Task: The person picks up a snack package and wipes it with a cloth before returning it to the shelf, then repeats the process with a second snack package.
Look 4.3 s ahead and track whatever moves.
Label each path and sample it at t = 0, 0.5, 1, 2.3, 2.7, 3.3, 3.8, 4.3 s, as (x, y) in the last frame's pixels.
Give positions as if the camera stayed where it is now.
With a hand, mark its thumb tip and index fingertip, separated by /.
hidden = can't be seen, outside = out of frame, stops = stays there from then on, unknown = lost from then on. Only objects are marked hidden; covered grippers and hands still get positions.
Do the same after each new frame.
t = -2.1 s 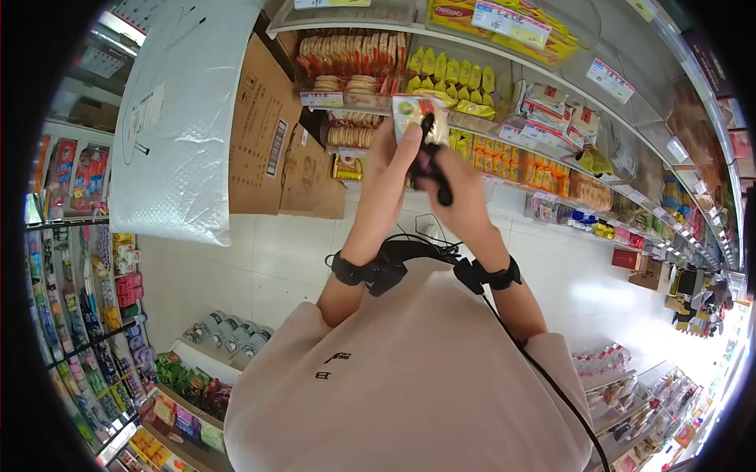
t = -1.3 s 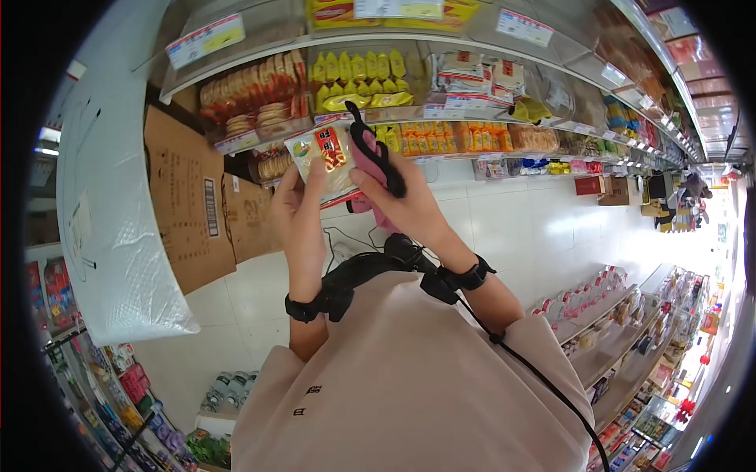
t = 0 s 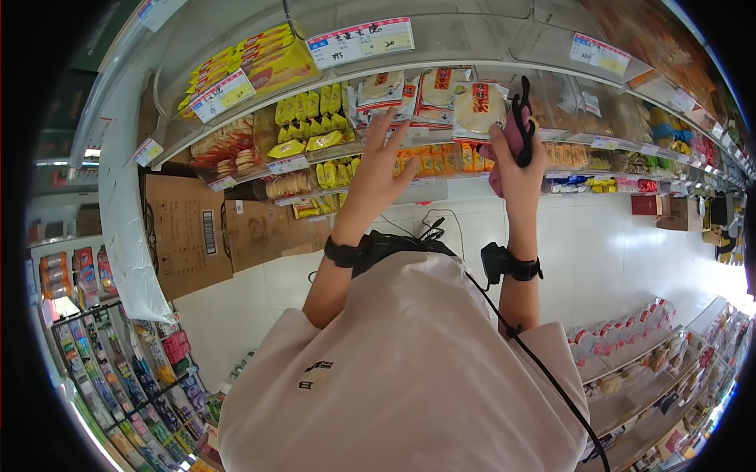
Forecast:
pink cloth with black trim: (514, 136) (463, 119) (464, 113) (447, 203) (438, 182) (417, 199) (297, 183) (264, 170)
white and red rice cracker packet: (480, 110) (435, 89) stops
white and red rice cracker packet: hidden hidden hidden hidden hidden (288, 195) (260, 204) (240, 205)
left hand: (417, 160)/(412, 125) (396, 151)/(387, 116) (288, 190)/(294, 197) (268, 172)/(265, 176) (275, 169)/(270, 171) (288, 188)/(289, 191) (258, 211)/(263, 195) (223, 189)/(237, 182)
right hand: (496, 130)/(502, 121) (449, 117)/(456, 106) (445, 105)/(467, 97) (439, 184)/(461, 176) (426, 163)/(454, 154) (404, 183)/(435, 171) (289, 187)/(299, 165) (255, 186)/(264, 163)

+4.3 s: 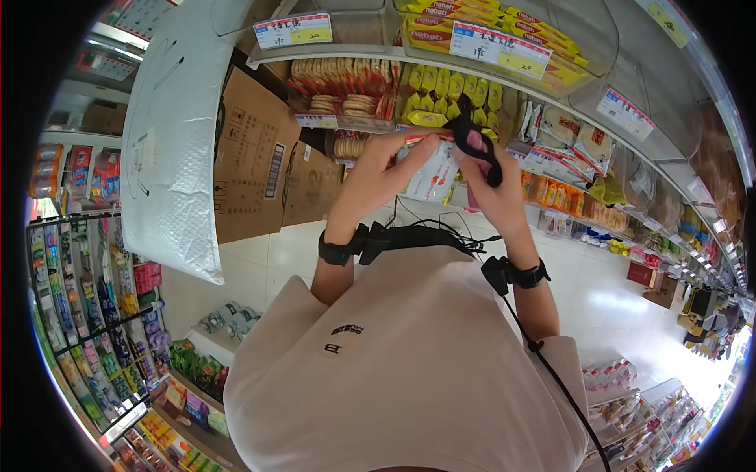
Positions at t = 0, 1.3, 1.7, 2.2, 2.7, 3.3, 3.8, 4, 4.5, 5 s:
pink cloth with black trim: (474, 146) (496, 176) (482, 170) (476, 178) (465, 154) (459, 147) (469, 144) (489, 127) (490, 145) (479, 152)
white and red rice cracker packet: (428, 169) (454, 128) (444, 122) (444, 125) hidden hidden hidden hidden (455, 146) (446, 142)
left hand: (436, 144)/(439, 142) (466, 124)/(476, 98) (458, 112)/(456, 94) (463, 120)/(460, 102) (453, 117)/(482, 108) (414, 107)/(496, 113) (437, 114)/(477, 119) (487, 133)/(491, 137) (480, 128)/(478, 119) (442, 109)/(455, 96)
right hand: (457, 157)/(469, 138) (491, 162)/(490, 149) (475, 157)/(475, 146) (463, 173)/(463, 157) (474, 166)/(491, 132) (442, 185)/(451, 148) (471, 154)/(469, 133) (486, 143)/(497, 106) (479, 149)/(478, 140) (472, 164)/(472, 146)

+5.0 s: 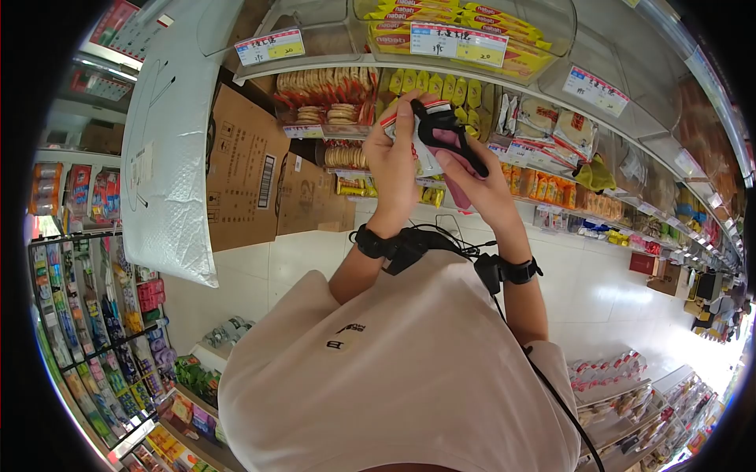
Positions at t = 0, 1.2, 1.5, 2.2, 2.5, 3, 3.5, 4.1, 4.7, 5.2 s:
pink cloth with black trim: (450, 144) (407, 149) (417, 137) (470, 118) (430, 138) (459, 138) (484, 152) (529, 174) (572, 196) (583, 211)
white and red rice cracker packet: (413, 136) (433, 120) (437, 129) (448, 152) (436, 141) (415, 123) (436, 119) (493, 134) (536, 149) (537, 116)
left hand: (406, 105)/(420, 93) (388, 98)/(445, 87) (395, 109)/(461, 103) (425, 107)/(459, 105) (395, 101)/(450, 97) (409, 103)/(420, 100) (414, 104)/(423, 95) (498, 143)/(499, 138) (538, 156)/(535, 140) (540, 126)/(532, 128)
right hand: (443, 156)/(444, 140) (410, 176)/(410, 133) (409, 167)/(405, 125) (466, 122)/(486, 95) (423, 154)/(439, 112) (449, 137)/(451, 130) (502, 130)/(481, 133) (517, 160)/(515, 165) (572, 182)/(563, 177) (586, 199)/(582, 190)

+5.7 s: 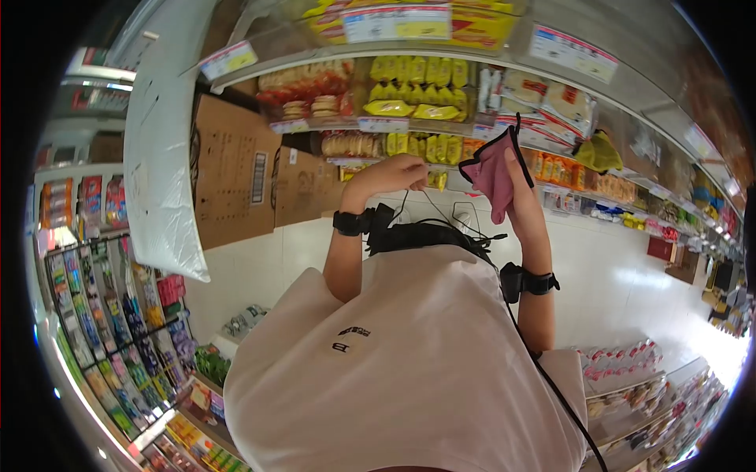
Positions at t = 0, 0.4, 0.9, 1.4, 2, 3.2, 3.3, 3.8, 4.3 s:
pink cloth with black trim: (496, 169) (440, 171) (426, 196) (417, 200) (425, 164) (494, 126) (517, 125) (421, 119) (433, 109)
white and red rice cracker packet: hidden hidden hidden hidden (345, 156) (443, 155) (445, 150) hidden hidden
left hand: (427, 169)/(423, 183) (335, 132)/(342, 134) (334, 121)/(328, 121) (330, 124)/(321, 123) (337, 161)/(342, 150) (450, 138)/(454, 125) (439, 120)/(449, 114) (389, 96)/(433, 92) (389, 92)/(447, 94)
right hand: (510, 152)/(493, 157) (449, 149)/(443, 149) (433, 180)/(429, 182) (427, 185)/(419, 188) (429, 151)/(428, 158) (476, 132)/(481, 125) (491, 132)/(501, 123) (410, 147)/(422, 119) (427, 128)/(433, 104)

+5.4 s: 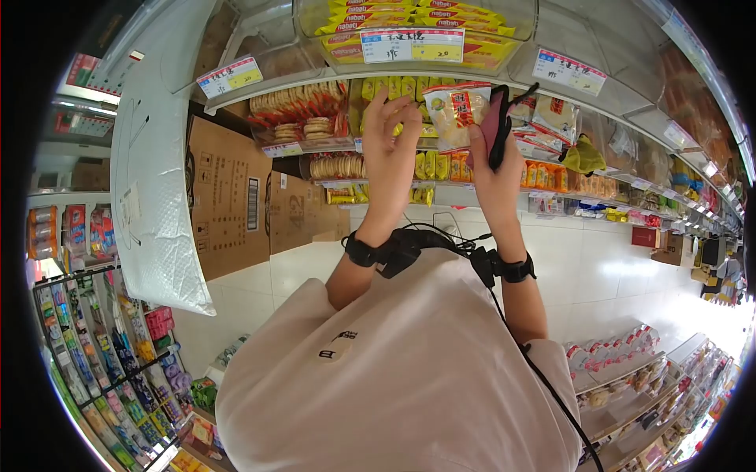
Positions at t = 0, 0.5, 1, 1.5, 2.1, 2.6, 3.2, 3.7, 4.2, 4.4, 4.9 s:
pink cloth with black trim: (496, 127) (432, 131) (457, 124) (455, 161) (459, 155) (440, 148) (485, 163) (508, 182) (539, 200) (544, 201) (532, 191)
white and red rice cracker packet: (457, 114) (447, 137) (435, 163) (413, 141) (408, 135) (423, 135) (441, 136) (485, 131) (502, 100) (509, 101) (509, 101)
left hand: (409, 108)/(397, 89) (385, 109)/(436, 102) (426, 117)/(450, 113) (402, 113)/(416, 115) (391, 110)/(417, 109) (404, 117)/(459, 116) (422, 111)/(443, 122) (491, 150)/(476, 126) (500, 104)/(484, 93) (506, 122)/(486, 103) (503, 132)/(496, 114)
right hand: (470, 132)/(478, 127) (427, 156)/(435, 123) (450, 136)/(458, 108) (442, 152)/(440, 152) (447, 173)/(457, 144) (433, 166)/(437, 136) (471, 153)/(467, 150) (502, 171)/(501, 168) (544, 188)/(532, 184) (548, 189)/(537, 186) (536, 183)/(526, 184)

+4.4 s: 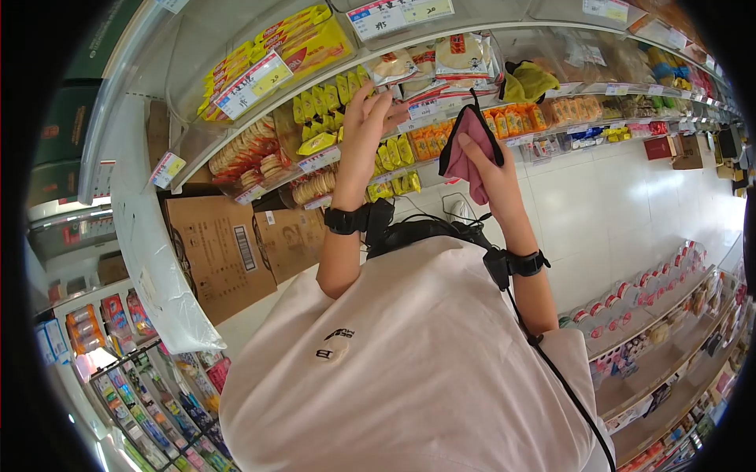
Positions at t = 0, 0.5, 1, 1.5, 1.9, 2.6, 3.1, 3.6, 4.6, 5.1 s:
pink cloth with black trim: (470, 151) (458, 146) (403, 169) (387, 213) (384, 231) (386, 216) (386, 191) (330, 162) (377, 136) (331, 146)
white and red rice cracker packet: hidden hidden hidden hidden hidden hidden (325, 208) (299, 195) (343, 183) hidden
left hand: (386, 93)/(374, 82) (384, 105)/(380, 89) (332, 183)/(343, 192) (327, 160)/(326, 163) (326, 150)/(324, 153) (315, 163)/(314, 167) (320, 194)/(324, 195) (297, 188)/(300, 173) (326, 152)/(344, 150) (293, 142)/(334, 116)
right hand: (464, 138)/(460, 138) (453, 137)/(453, 141) (395, 167)/(399, 162) (382, 212)/(389, 211) (381, 225)/(387, 233) (383, 214)/(389, 222) (388, 177)/(398, 197) (323, 159)/(332, 160) (369, 160)/(376, 140) (329, 181)/(327, 143)

